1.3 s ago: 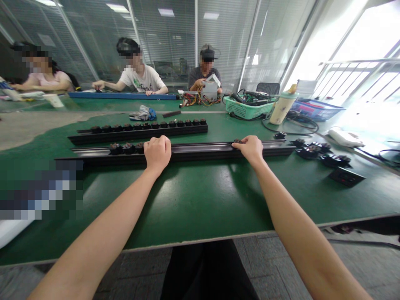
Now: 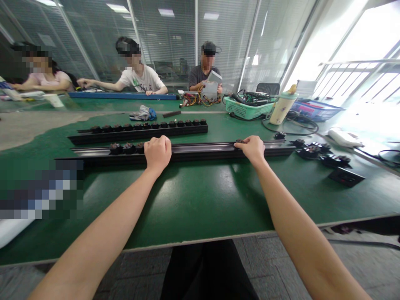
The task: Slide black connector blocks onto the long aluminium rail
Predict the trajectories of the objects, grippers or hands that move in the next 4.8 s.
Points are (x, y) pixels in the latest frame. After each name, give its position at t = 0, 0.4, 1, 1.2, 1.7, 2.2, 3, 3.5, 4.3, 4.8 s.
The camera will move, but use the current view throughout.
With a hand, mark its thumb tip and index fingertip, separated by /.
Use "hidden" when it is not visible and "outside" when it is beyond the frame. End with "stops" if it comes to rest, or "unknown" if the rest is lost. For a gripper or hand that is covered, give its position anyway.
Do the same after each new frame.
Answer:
black connector block: (240, 142) (241, 143) (243, 142) (243, 142) (245, 142) (247, 142) (250, 142) (251, 142) (255, 141) (257, 141)
right hand: (236, 144)/(242, 145) (237, 145)/(243, 145) (239, 144)/(244, 145) (239, 144)/(244, 145) (240, 145)/(246, 145) (243, 145)/(247, 145) (246, 144)/(251, 145) (247, 144)/(252, 145) (250, 144)/(256, 144) (252, 144)/(258, 144)

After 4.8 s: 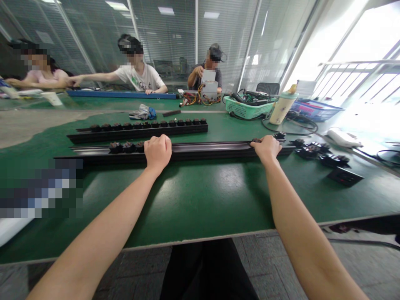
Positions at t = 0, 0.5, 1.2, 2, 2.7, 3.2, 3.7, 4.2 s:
black connector block: (257, 141) (258, 141) (260, 141) (262, 141) (264, 141) (265, 142) stops
right hand: (252, 144)/(258, 143) (253, 144)/(259, 143) (256, 144)/(262, 144) (258, 144)/(264, 144) (262, 143)/(268, 143) (264, 143)/(269, 143) (266, 144)/(272, 142) (267, 144)/(273, 142)

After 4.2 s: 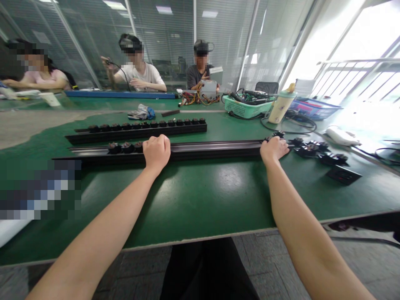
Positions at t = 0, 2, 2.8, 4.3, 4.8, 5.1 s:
black connector block: (267, 141) (273, 141) (277, 142) (287, 142) (291, 142) (293, 142)
right hand: (266, 143)/(272, 141) (273, 143)/(280, 140) (277, 143)/(285, 141) (279, 142)/(288, 139) (282, 142)/(290, 142) (283, 142)/(292, 141)

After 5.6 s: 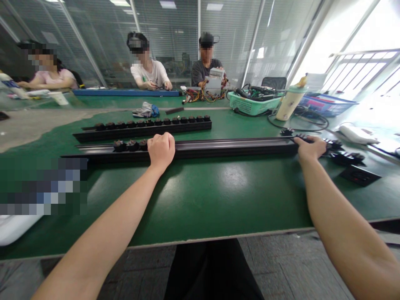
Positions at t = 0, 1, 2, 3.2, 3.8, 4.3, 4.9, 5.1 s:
black connector block: hidden hidden hidden hidden (161, 145) (162, 145) (189, 143) (193, 143)
black connector block: (143, 145) (143, 145) (143, 145) hidden (149, 147) (149, 147) (176, 145) (175, 144)
black connector block: (132, 146) (132, 146) (132, 146) (132, 146) hidden hidden (163, 145) (164, 145)
left hand: (170, 137)/(173, 142) (170, 137)/(173, 141) (170, 137)/(173, 142) (157, 134)/(164, 135) (129, 136)/(133, 137) (125, 135)/(133, 139) (152, 135)/(154, 142) (155, 136)/(157, 141)
right hand: (295, 141)/(304, 137) (303, 142)/(313, 141) (335, 140)/(347, 125) (165, 144)/(162, 140) (151, 148)/(160, 142) (156, 146)/(165, 143) (184, 144)/(190, 142) (187, 144)/(193, 142)

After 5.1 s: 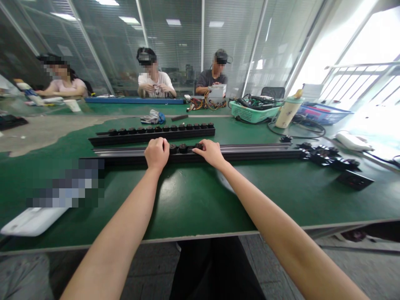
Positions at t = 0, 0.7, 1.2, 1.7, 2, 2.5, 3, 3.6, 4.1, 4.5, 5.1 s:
black connector block: (199, 148) (200, 148) (202, 148) (204, 148) (205, 148) (206, 148) (205, 148) (205, 147) (208, 148) stops
right hand: (194, 148)/(199, 147) (196, 148)/(200, 148) (198, 148)/(201, 149) (201, 148)/(203, 149) (202, 148)/(205, 149) (203, 149)/(206, 149) (202, 148)/(206, 149) (202, 148)/(205, 148) (205, 148)/(208, 148) stops

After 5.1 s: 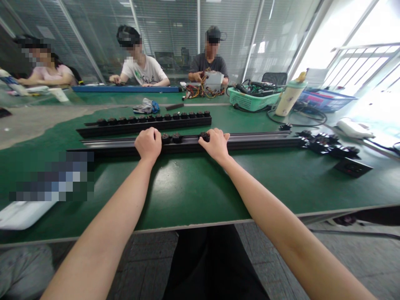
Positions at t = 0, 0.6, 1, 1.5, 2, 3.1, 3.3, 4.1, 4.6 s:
black connector block: (204, 137) (205, 136) (207, 136) (208, 136) (209, 136) (210, 136) (213, 136) (217, 135) (219, 134)
right hand: (202, 137)/(205, 138) (201, 136)/(205, 137) (203, 136)/(207, 137) (202, 136)/(208, 135) (204, 136)/(209, 136) (207, 135)/(211, 136) (209, 135)/(213, 136) (213, 135)/(217, 134) (215, 135)/(219, 134)

